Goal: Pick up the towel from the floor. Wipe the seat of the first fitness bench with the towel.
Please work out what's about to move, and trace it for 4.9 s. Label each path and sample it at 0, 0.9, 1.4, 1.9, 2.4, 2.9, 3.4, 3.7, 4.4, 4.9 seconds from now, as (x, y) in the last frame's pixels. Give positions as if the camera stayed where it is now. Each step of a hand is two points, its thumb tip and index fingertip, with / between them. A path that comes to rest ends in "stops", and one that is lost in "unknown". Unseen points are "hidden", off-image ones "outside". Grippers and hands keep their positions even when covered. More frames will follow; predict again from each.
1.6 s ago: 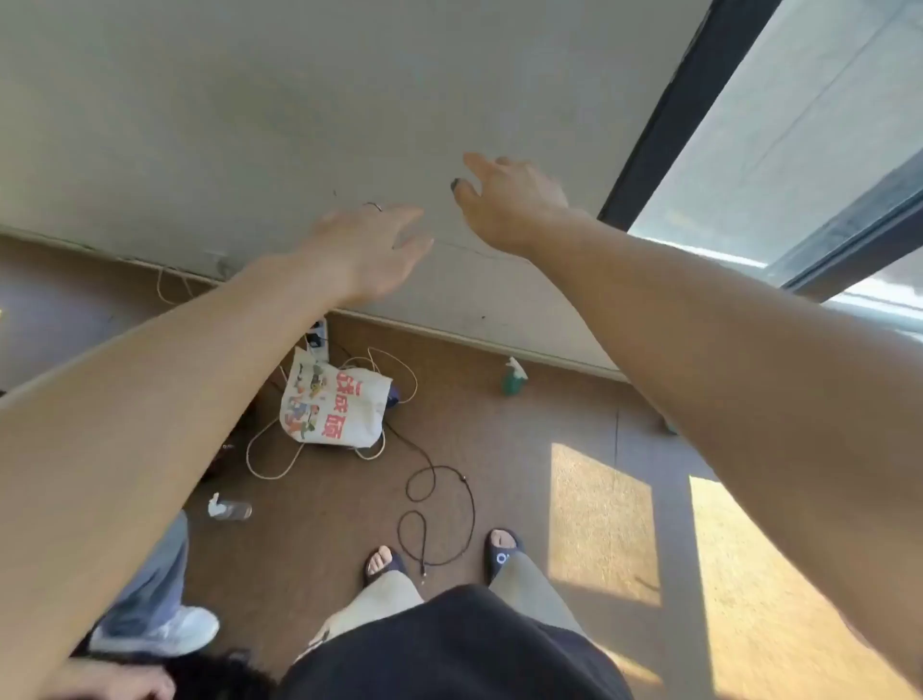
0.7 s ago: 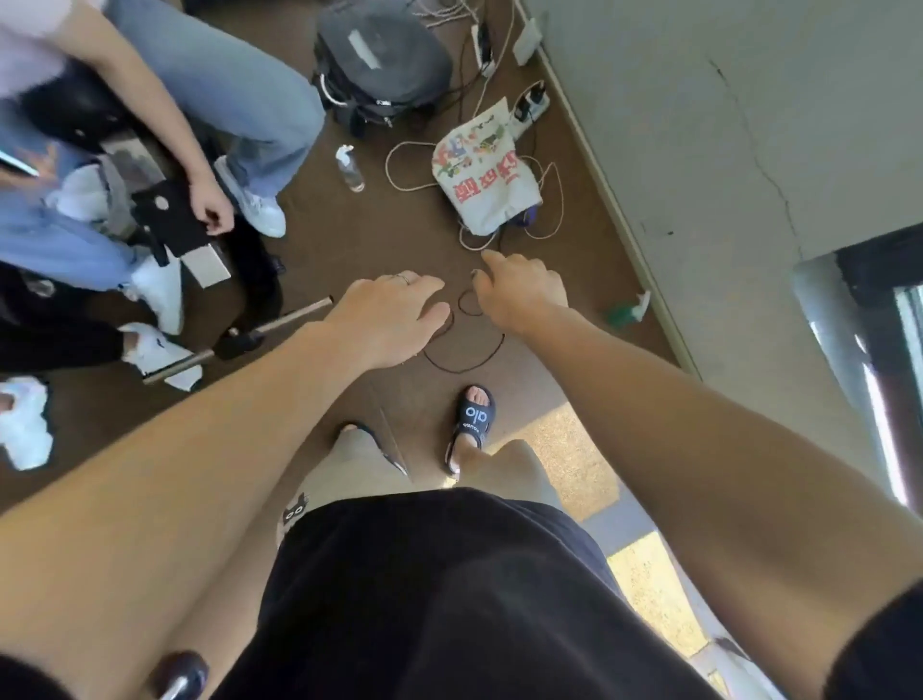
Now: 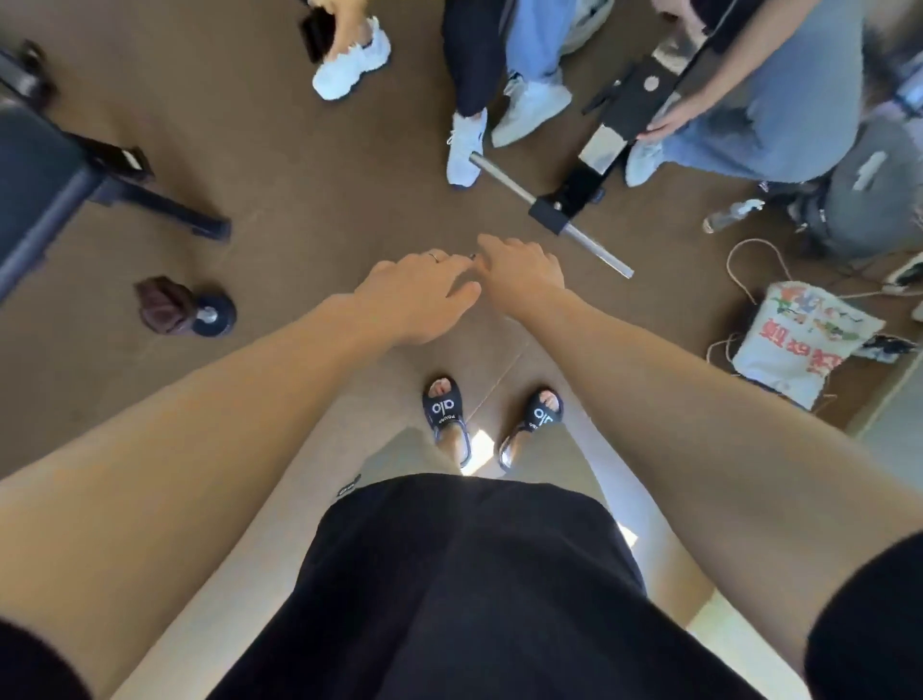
brown towel: (164, 305) (164, 305) (164, 305) (164, 305) (163, 302) (108, 284) outside (12, 201) (3, 175) (16, 198)
left hand: (473, 281)/(467, 257) (130, 311)/(136, 302) outside (73, 305)/(70, 305) (166, 310)/(151, 313) (95, 283)/(89, 279) outside (14, 227)/outside outside outside
right hand: (480, 258)/(480, 252) (150, 277)/(164, 263) (4, 301)/(17, 282) (105, 308)/(95, 282) (147, 300)/(162, 283) (80, 277)/(92, 279) outside (8, 209)/outside outside outside

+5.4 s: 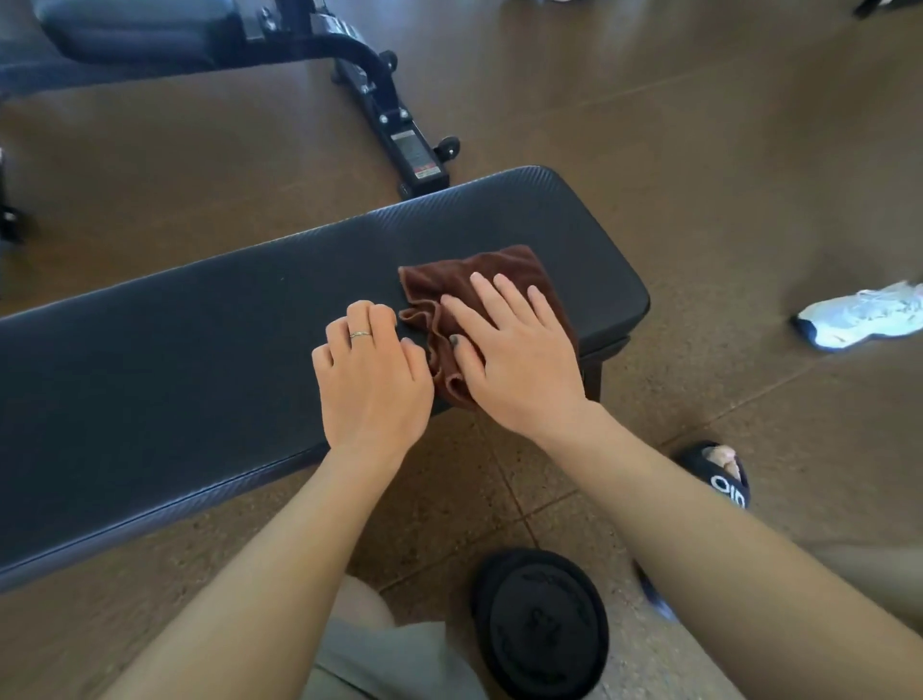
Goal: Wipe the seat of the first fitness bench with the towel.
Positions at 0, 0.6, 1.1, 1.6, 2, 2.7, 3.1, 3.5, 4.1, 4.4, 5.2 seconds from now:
brown towel: (487, 320) (503, 302) (515, 320) (528, 287) (538, 265) (400, 256) (540, 212) (452, 238) (519, 198) (577, 255) (331, 368)
left hand: (399, 342)/(382, 330) (402, 343)/(385, 335) (400, 347)/(382, 335) (403, 346)/(384, 335) (402, 348)/(383, 331) (404, 339)/(385, 332) (404, 341)/(388, 337) (404, 342)/(388, 336) (401, 344)/(388, 335) (407, 340)/(390, 335) (218, 397)/(204, 383)
right hand: (457, 334)/(453, 298) (479, 311)/(472, 282) (491, 333)/(479, 306) (514, 297)/(506, 272) (530, 249)/(529, 231) (379, 251)/(365, 231) (534, 193)/(521, 184) (435, 228)/(416, 222) (521, 176)/(507, 167) (572, 268)/(567, 237) (297, 385)/(291, 348)

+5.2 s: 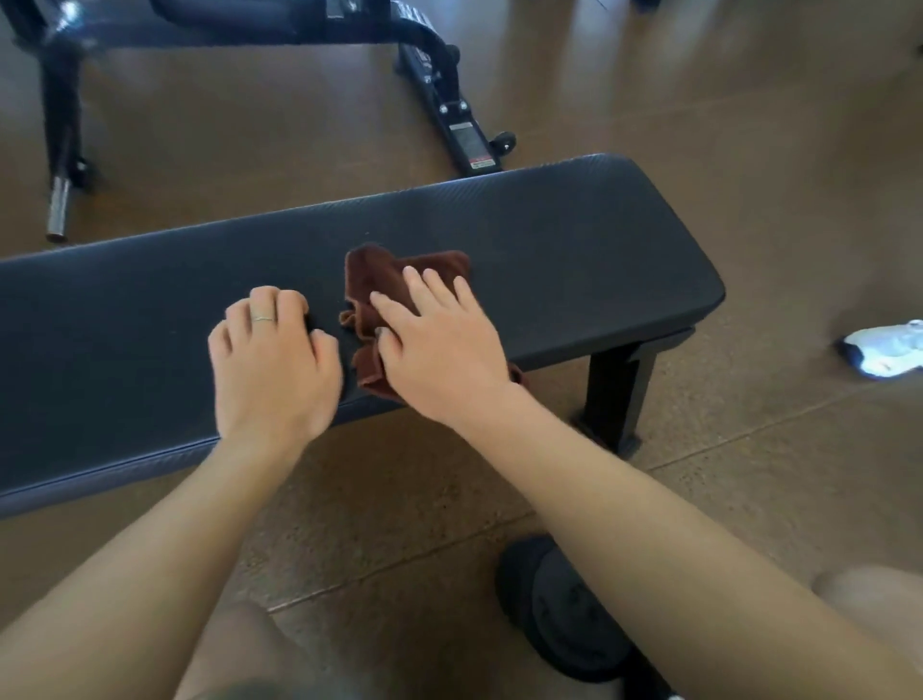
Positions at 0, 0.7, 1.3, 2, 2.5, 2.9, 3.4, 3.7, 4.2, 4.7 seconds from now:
brown towel: (414, 318) (386, 331) (401, 321) (384, 236) (326, 254) (421, 215) (487, 204) (360, 273) (270, 353) (255, 346)
left hand: (307, 332)/(291, 319) (311, 338)/(301, 316) (315, 340)/(299, 315) (310, 339)/(299, 327) (310, 338)/(301, 323) (307, 336)/(298, 326) (311, 332)/(301, 324) (306, 338)/(300, 325) (162, 370)/(153, 350) (158, 371)/(153, 345)
right hand: (385, 327)/(377, 295) (376, 337)/(378, 311) (386, 319)/(386, 292) (369, 227)/(360, 214) (301, 252)/(286, 234) (388, 210)/(403, 211) (465, 196)/(474, 203) (356, 267)/(340, 249) (226, 363)/(243, 324) (224, 342)/(252, 316)

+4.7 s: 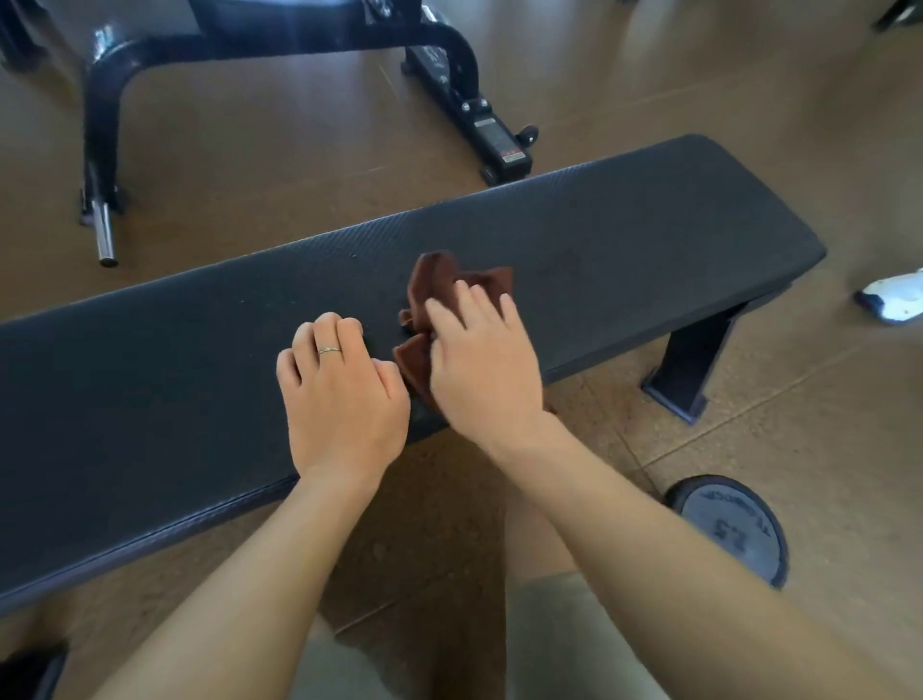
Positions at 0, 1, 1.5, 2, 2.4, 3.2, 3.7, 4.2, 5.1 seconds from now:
brown towel: (454, 329) (471, 271) (375, 264) (399, 255) (522, 226) (401, 264) (324, 298) (392, 239) (350, 269)
left hand: (369, 360)/(349, 339) (373, 367)/(354, 341) (367, 362)/(351, 342) (367, 366)/(351, 346) (369, 362)/(354, 344) (230, 398)/(226, 384) stops
right hand: (440, 325)/(437, 303) (461, 254)/(455, 235) (369, 250)/(347, 236) (395, 251)/(388, 256) (516, 200)/(503, 194) (385, 247)/(377, 230) (300, 296)/(289, 274) (366, 214)/(375, 216) (348, 205)/(316, 206)

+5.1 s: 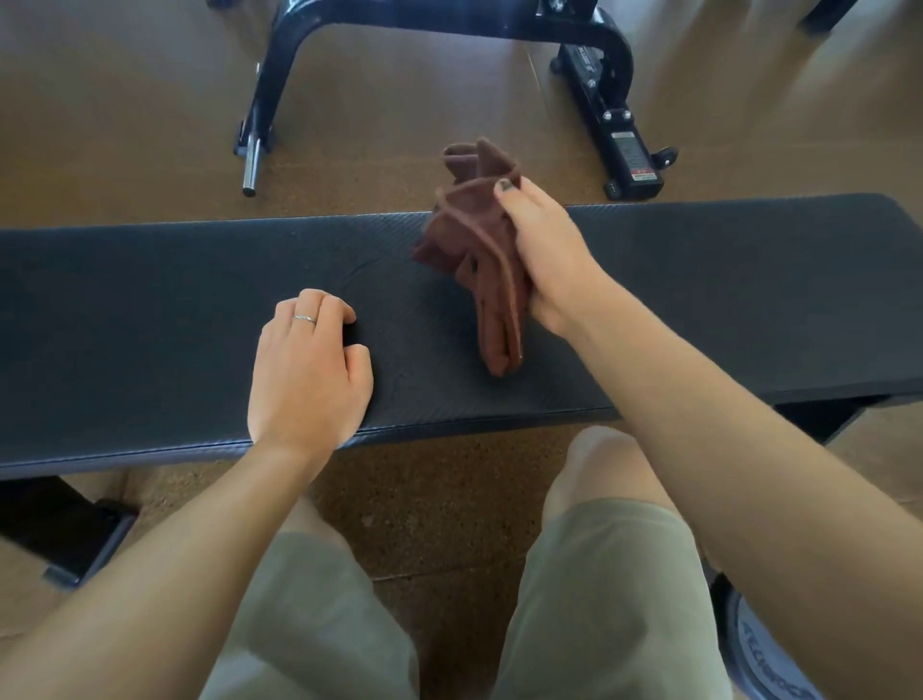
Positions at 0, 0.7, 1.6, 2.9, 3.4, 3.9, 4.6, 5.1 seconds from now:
brown towel: (482, 251) (528, 306) (634, 244) (535, 356) (526, 368) (298, 368) (254, 289) (449, 248)
left hand: (344, 344)/(345, 328) (347, 344)/(345, 329) (342, 345)/(346, 329) (267, 356)/(271, 339) (255, 356)/(270, 338) (166, 362)/(174, 343) (161, 360)/(163, 330) (164, 366)/(172, 346)
right hand: (500, 190)/(470, 184) (459, 310)/(459, 266) (589, 198)/(592, 213) (476, 343)/(487, 314) (478, 353)/(477, 322) (252, 388)/(249, 350) (192, 280)/(183, 257) (394, 222)/(412, 227)

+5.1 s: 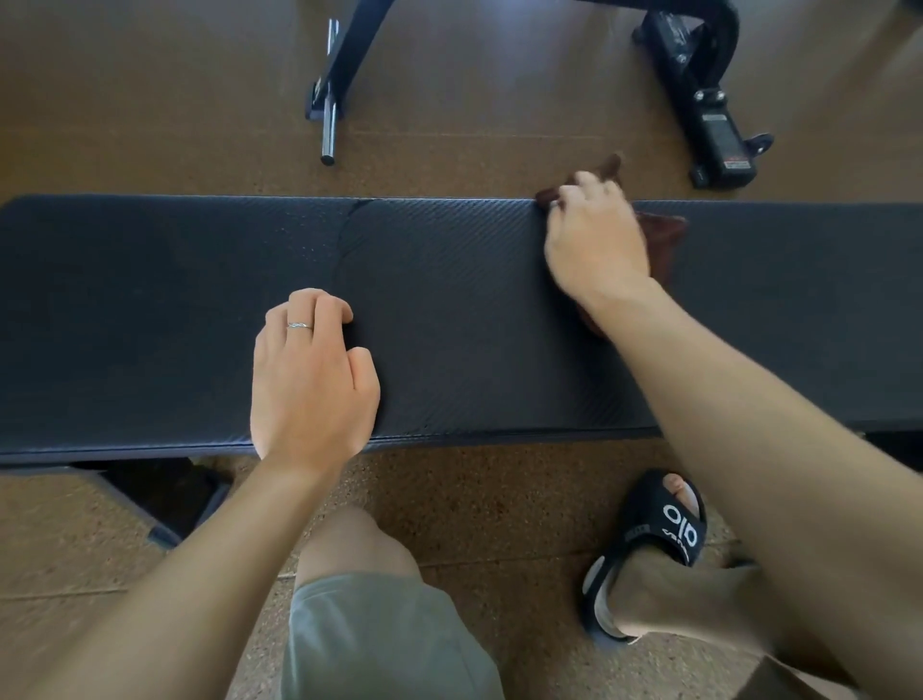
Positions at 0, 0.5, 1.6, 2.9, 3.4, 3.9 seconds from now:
brown towel: (611, 241) (635, 244) (494, 339) (459, 224) (587, 231) (419, 326)
left hand: (339, 352)/(341, 331) (344, 349)/(343, 328) (342, 352)/(345, 328) (331, 355)/(333, 328) (337, 350)/(339, 329) (230, 334)/(233, 316)
right hand: (560, 210)/(566, 215) (598, 208)/(589, 200) (434, 372)/(421, 323) (404, 214)/(407, 207) (546, 199)/(550, 193) (376, 337)/(372, 293)

